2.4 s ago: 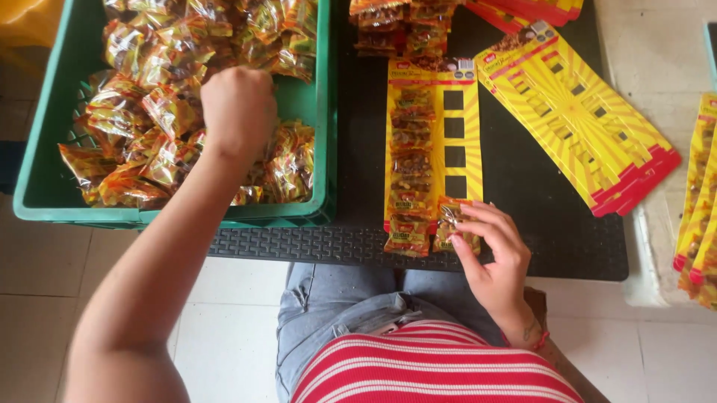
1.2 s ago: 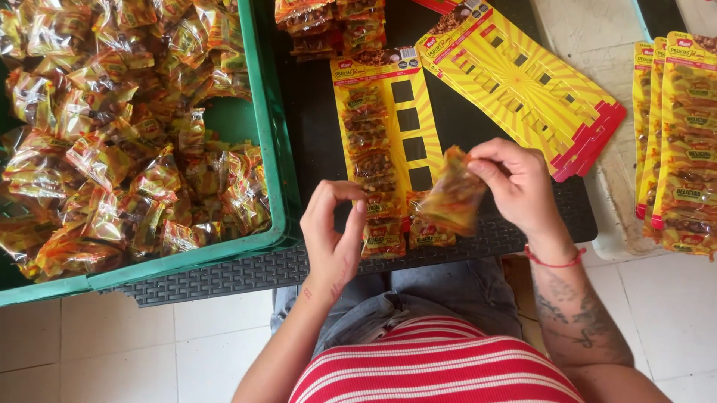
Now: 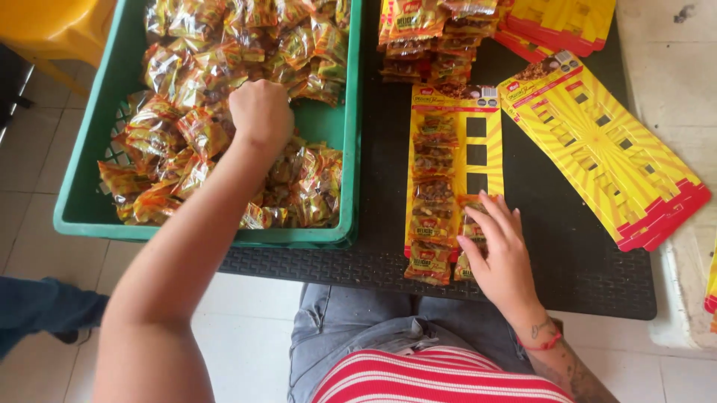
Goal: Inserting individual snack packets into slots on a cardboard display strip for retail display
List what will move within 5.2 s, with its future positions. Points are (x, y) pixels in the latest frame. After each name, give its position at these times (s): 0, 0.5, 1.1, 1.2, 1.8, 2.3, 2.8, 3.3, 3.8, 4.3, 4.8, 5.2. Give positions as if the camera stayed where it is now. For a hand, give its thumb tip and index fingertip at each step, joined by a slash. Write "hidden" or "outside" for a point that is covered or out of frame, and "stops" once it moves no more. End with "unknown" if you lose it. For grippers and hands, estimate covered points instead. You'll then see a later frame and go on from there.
orange snack packet: hidden hidden (486, 204) (514, 205) (479, 192) stops
orange snack packet: hidden hidden hidden hidden hidden hidden hidden (469, 158) (489, 183) (483, 164) (494, 152) (494, 152)
left hand: (274, 108)/(272, 107) (300, 101)/(291, 99) (461, 232)/(451, 214) (458, 230)/(458, 201) (452, 248)/(453, 222) (296, 113)/(294, 110) (290, 119)/(282, 96) (414, 124)/(424, 127) (473, 186)/(478, 152) (464, 137)/(470, 116) (287, 88)/(291, 91) (265, 80)/(278, 82)
right hand: (460, 235)/(466, 208) (464, 237)/(466, 228) (514, 188)/(511, 186) (545, 172)/(542, 168) (478, 157)/(471, 153) (455, 218)/(468, 184) (487, 214)/(496, 185) (482, 188)/(485, 132) (484, 180)/(487, 176) (487, 139)/(484, 145) (451, 172)/(458, 154) (480, 171)/(484, 165)

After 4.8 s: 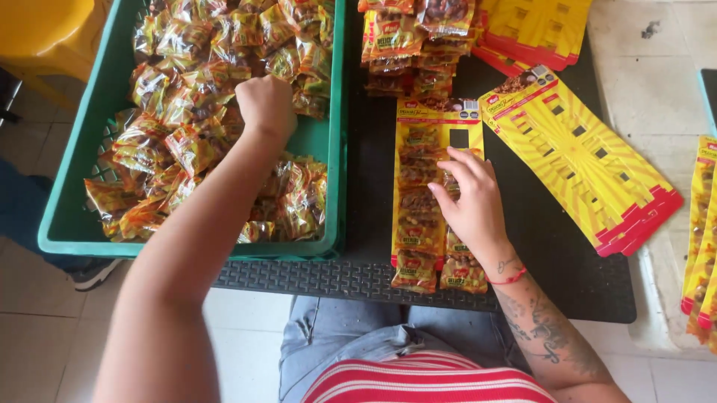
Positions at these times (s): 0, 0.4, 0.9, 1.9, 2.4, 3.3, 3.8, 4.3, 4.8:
yellow display card loaded with snack packets: (438, 188) (438, 188) (438, 188) (438, 188) (438, 188) (565, 196) outside outside outside
stack of empty yellow display cards: (576, 159) (576, 159) (576, 159) (576, 159) (576, 159) (576, 159) (576, 159) (541, 166) (515, 156)
orange snack packet: hidden hidden (430, 174) (462, 156) (467, 149) hidden hidden hidden hidden
left hand: (275, 104)/(278, 107) (252, 96)/(265, 98) (406, 134)/(408, 135) (446, 130)/(462, 116) (475, 152)/(461, 124) (440, 169)/(428, 141) (471, 190)/(474, 189) (473, 214)/(479, 203) (532, 277)/(520, 188)
right hand: (434, 183)/(440, 165) (459, 182)/(463, 176) (454, 200)/(453, 158) (471, 135)/(473, 128) (477, 114)/(488, 107) (572, 258)/(598, 231) outside (588, 181)/(633, 178) (543, 220)/(529, 206)

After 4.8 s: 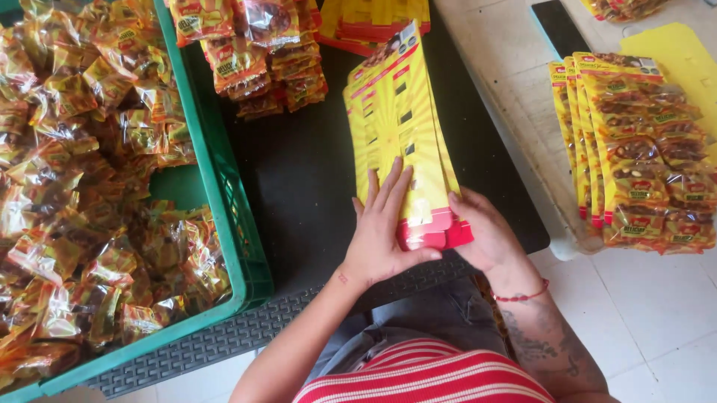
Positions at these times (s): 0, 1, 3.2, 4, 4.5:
stack of empty yellow display cards: (401, 140) (425, 170) (457, 111) stops
yellow slotted display card: hidden hidden hidden (357, 201) (324, 202)
left hand: (447, 253)/(412, 171) (380, 209)/(352, 161) (389, 166)/(350, 138) (314, 207)/(265, 153) (147, 121)/(170, 99)
right hand: (444, 192)/(431, 181) (475, 228)/(466, 214) unknown

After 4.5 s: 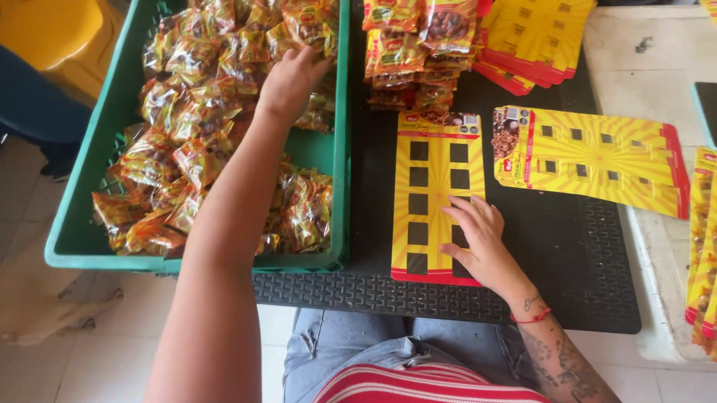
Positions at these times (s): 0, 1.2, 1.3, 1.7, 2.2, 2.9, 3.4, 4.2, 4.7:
orange snack packet: hidden (414, 290) (414, 284) (414, 270) stops
orange snack packet: hidden hidden hidden hidden hidden (419, 197) (441, 213) (422, 233) (418, 240)
left hand: (297, 80)/(321, 68) (415, 270)/(416, 265) (412, 260)/(411, 258) (407, 251)/(412, 246) (281, 115)/(297, 81) (438, 199)/(435, 204) (417, 195)/(426, 190) (404, 224)/(405, 206) (314, 111)/(325, 88)
right hand: (440, 248)/(442, 208) (432, 270)/(430, 266) (432, 261)/(431, 256) (424, 265)/(413, 251) (400, 286)/(406, 249) (419, 223)/(418, 213) (462, 222)/(446, 217) (427, 218)/(423, 212) (402, 254)/(399, 233)

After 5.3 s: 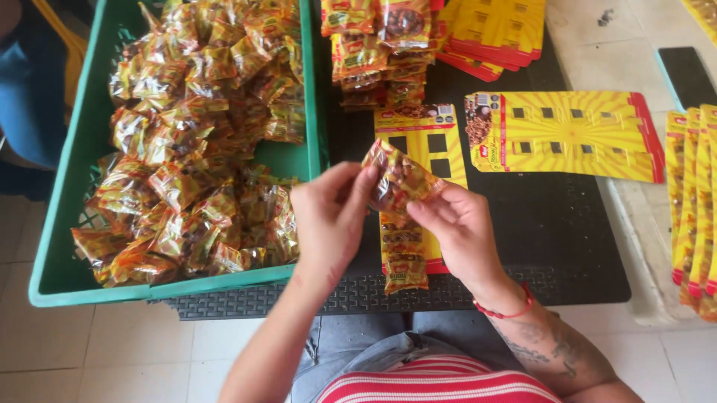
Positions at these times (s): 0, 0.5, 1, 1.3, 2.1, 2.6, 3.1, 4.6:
orange snack packet: (400, 179) (407, 237) (404, 209) (396, 208) stops
orange snack packet: hidden hidden hidden hidden (363, 168) (412, 200) (419, 249) hidden
left hand: (368, 166)/(373, 177) (402, 215)/(410, 213) (383, 193)/(387, 172) (267, 123)/(293, 105) (345, 136)/(341, 152) (386, 185)/(394, 193) (424, 218)/(413, 213) (380, 163)/(379, 181)
right hand: (408, 203)/(402, 195) (419, 213)/(417, 211) (410, 186)/(403, 187) (383, 214)/(382, 190) (394, 186)/(385, 170) (435, 190)/(428, 194) (421, 230)/(417, 212) (378, 200)/(391, 158)

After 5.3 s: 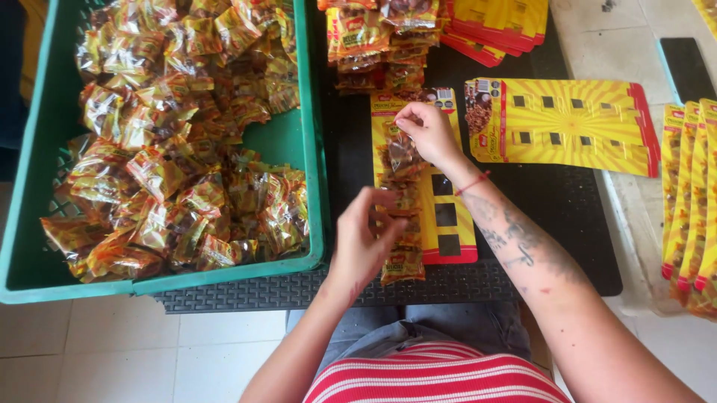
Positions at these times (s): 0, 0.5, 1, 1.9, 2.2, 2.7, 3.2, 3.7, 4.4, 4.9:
orange snack packet: (404, 151) (387, 142) (396, 136) stops
orange snack packet: hidden hidden hidden (454, 233) (464, 223) (468, 272) (461, 265) (454, 258) stops
left hand: (404, 222)/(392, 197) (265, 147)/(267, 146) (187, 41)/(178, 50) (423, 215)/(417, 228) (421, 213)/(428, 211) (446, 248)/(437, 250) (420, 226)/(411, 221) (195, 90)/(193, 71) (435, 214)/(435, 210) (428, 203)/(423, 199)
right hand: (397, 121)/(396, 121) (369, 136)/(390, 143) (406, 164)/(415, 141) (452, 237)/(440, 247) (485, 238)/(473, 241) (464, 243)/(465, 233) (434, 258)/(431, 240) (434, 267)/(451, 227) (462, 217)/(463, 202) (453, 196)/(455, 189)

